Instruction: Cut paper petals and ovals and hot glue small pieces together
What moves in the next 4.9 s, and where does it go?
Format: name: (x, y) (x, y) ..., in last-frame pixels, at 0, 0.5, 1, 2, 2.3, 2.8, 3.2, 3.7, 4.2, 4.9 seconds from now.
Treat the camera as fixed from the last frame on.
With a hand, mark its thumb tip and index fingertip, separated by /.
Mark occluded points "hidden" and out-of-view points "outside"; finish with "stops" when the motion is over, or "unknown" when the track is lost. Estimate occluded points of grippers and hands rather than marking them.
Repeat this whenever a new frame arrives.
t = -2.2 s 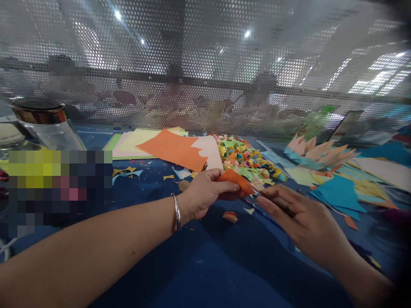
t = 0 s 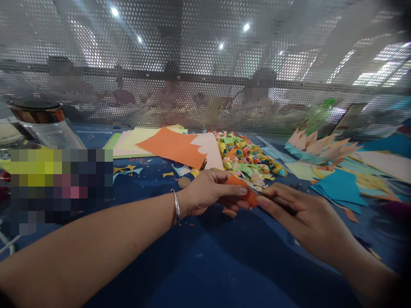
small orange paper scrap: (243, 189) (244, 191) (244, 193) (247, 198) (249, 201) (249, 202) (250, 204) (251, 206) (253, 209) (215, 177)
small dark scissors: (266, 197) (266, 197) (264, 197) (266, 200) (268, 202) (270, 203) (270, 205) (271, 206) (270, 206) (269, 184)
left hand: (254, 192)/(249, 193) (256, 194)/(249, 197) (253, 193)/(246, 195) (259, 199)/(246, 200) (260, 200)/(248, 201) (255, 201)/(249, 202) (255, 202)/(250, 204) (255, 203)/(250, 205) (256, 205)/(252, 206) (217, 166)/(211, 171)
right hand: (257, 202)/(261, 210) (257, 201)/(262, 211) (254, 201)/(266, 213) (254, 202)/(266, 214) (254, 202)/(267, 216) (254, 203)/(269, 217) (255, 204)/(267, 218) (254, 204)/(265, 218) (253, 204)/(262, 218) (265, 192)/(270, 198)

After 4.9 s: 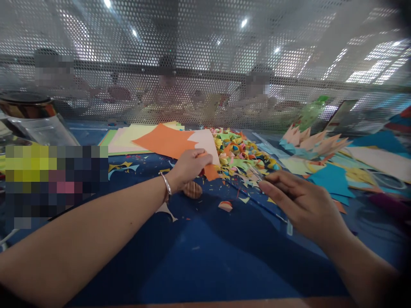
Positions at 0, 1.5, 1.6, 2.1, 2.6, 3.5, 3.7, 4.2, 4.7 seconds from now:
small dark scissors: (262, 177) (250, 196) (250, 198) (267, 211) stops
small orange paper oval: hidden (228, 175) (230, 176) (241, 187) (247, 188) (252, 187) (253, 187) (256, 187) (258, 184)
left hand: (213, 161)/(207, 166) (240, 166)/(230, 167) (239, 166)/(230, 166) (248, 176)/(235, 174) (254, 176)/(240, 175) (258, 188)/(249, 179) (259, 187)/(251, 179) (263, 195)/(254, 180) (261, 193)/(256, 180)
right hand: (259, 185)/(263, 191) (244, 199)/(257, 206) (245, 202)/(258, 209) (251, 199)/(239, 191) (253, 194)/(250, 194) (255, 186)/(257, 188) (254, 186)/(259, 188) (259, 183)/(264, 182) (261, 181)/(265, 181)

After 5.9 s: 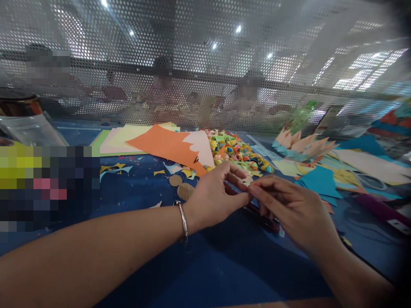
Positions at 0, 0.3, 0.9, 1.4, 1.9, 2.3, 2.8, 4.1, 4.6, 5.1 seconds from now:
small dark scissors: (260, 216) (260, 216) (260, 216) (260, 216) (250, 205) (249, 202) (247, 203) (247, 192) (245, 190) (243, 191)
small orange paper oval: (249, 189) (249, 190) (250, 191) (239, 179) (230, 177) (234, 176) (230, 176) (223, 198) (220, 198) (219, 194)
left hand: (255, 197)/(246, 182) (256, 201)/(248, 182) (260, 203)/(249, 182) (246, 186)/(237, 174) (237, 178)/(231, 174) (241, 183)/(234, 177) (236, 178)/(230, 174) (224, 186)/(224, 198) (225, 190)/(218, 198) (223, 195)/(222, 191)
right hand: (250, 189)/(247, 190) (251, 190)/(249, 193) (253, 188)/(251, 192) (262, 178)/(263, 186) (261, 205)/(262, 211) (262, 207)/(265, 213) (256, 203)/(259, 207) (240, 199)/(237, 206) (238, 198)/(235, 205) (235, 200)/(232, 205)

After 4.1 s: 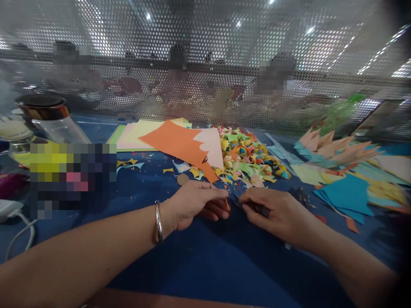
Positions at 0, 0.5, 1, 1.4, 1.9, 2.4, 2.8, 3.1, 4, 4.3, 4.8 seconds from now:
small orange paper oval: (227, 204) (224, 204) (223, 200) (225, 200) (223, 200) (224, 200) (222, 200) (222, 199) (218, 197) (218, 194) (217, 189)
left hand: (230, 192)/(228, 204) (230, 196)/(222, 204) (228, 201)/(226, 197) (229, 208)/(231, 195) (229, 199)/(230, 193) (227, 208)/(227, 198) (227, 205)/(226, 201) (228, 204)/(226, 202) (221, 204)/(221, 187) (224, 202)/(220, 184) (224, 196)/(217, 183)

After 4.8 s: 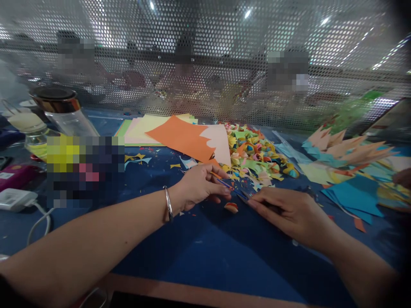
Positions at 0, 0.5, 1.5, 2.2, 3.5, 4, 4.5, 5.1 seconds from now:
small dark scissors: (256, 203) (255, 204) (256, 201) hidden (259, 215) stops
small orange paper oval: (227, 185) (226, 180) (226, 176) (238, 191) (250, 184) (248, 187) (245, 189) (245, 193)
folded pink and orange paper petal: (231, 207) (231, 207) (231, 207) (231, 207) (231, 207) (231, 207) (231, 207) (232, 197)
left hand: (234, 192)/(226, 179) (231, 184)/(222, 173) (230, 178)/(217, 171) (247, 195)/(230, 185) (238, 189)/(241, 188) unknown
right hand: (251, 203)/(248, 209) (253, 202)/(251, 208) (256, 192)/(253, 193) (246, 196)/(239, 193) (256, 190)/(253, 189) (253, 191)/(251, 193) (249, 193)/(248, 195) (247, 196)/(247, 199)

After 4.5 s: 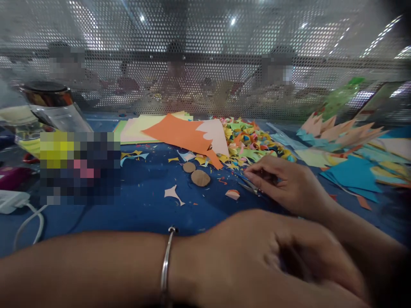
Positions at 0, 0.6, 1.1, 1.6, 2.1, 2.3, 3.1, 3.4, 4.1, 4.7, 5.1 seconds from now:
small orange paper oval: (244, 172) (245, 176) (242, 175) (248, 173) (248, 176) (248, 175) (251, 182) (256, 182) (253, 187) (251, 192) (250, 200)
folded pink and orange paper petal: (232, 194) (232, 183) (232, 173) (240, 172) (242, 174) (242, 175) (246, 182) (253, 181) (249, 185) (249, 190) (247, 198)
right hand: (249, 175)/(249, 178) (247, 179)/(247, 182) (251, 178)/(247, 181) (257, 178)/(255, 181) (254, 179)/(250, 181) (257, 179)/(251, 180) (255, 183)/(248, 183) (259, 183)/(249, 181) (257, 185)/(249, 185) (256, 188)/(246, 181) (253, 196)/(245, 195)

